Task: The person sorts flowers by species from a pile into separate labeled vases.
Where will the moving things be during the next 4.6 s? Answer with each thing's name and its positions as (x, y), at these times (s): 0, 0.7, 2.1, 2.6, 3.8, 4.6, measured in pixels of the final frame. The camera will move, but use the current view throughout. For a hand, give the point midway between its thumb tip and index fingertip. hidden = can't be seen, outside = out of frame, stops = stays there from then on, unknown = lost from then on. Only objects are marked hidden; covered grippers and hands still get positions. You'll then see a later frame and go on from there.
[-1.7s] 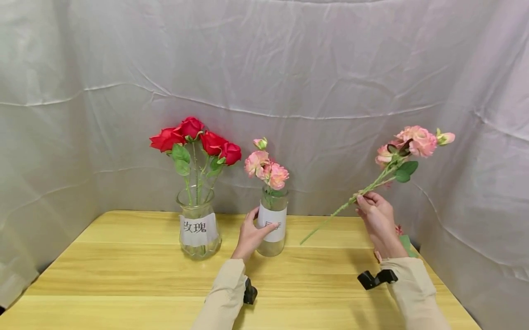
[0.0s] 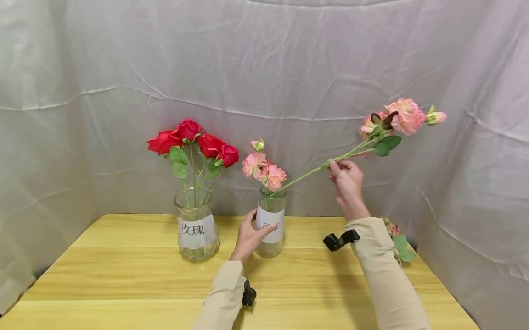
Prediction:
pink rose stem with bud: (374, 138) (343, 137) (280, 152) stops
right hand: (334, 161) (312, 166) (292, 192) (303, 199) (343, 207) (381, 223)

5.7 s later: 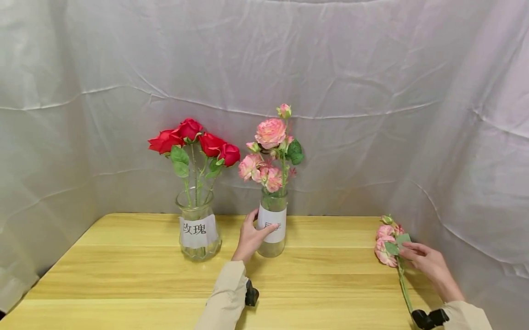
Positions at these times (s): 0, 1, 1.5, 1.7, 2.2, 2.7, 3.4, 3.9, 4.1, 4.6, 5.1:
pink rose stem with bud: (394, 250) (394, 250) (396, 258) (394, 254) (389, 244) (384, 224) (374, 201) (368, 190) (372, 189) (366, 170) (356, 155)
right hand: (403, 247) (397, 272) (398, 282) unknown

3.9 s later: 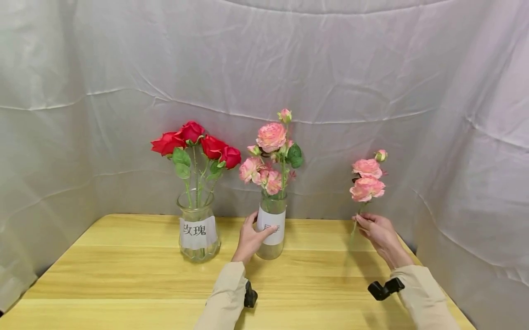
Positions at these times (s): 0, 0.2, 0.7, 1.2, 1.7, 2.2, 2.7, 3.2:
pink rose stem with bud: (365, 192) (369, 191) (363, 173) (353, 159) (345, 152) (334, 154) (321, 160) (321, 161)
right hand: (355, 216) (355, 211) (349, 192) (338, 176) (327, 166) (314, 166) (302, 173) (304, 176)

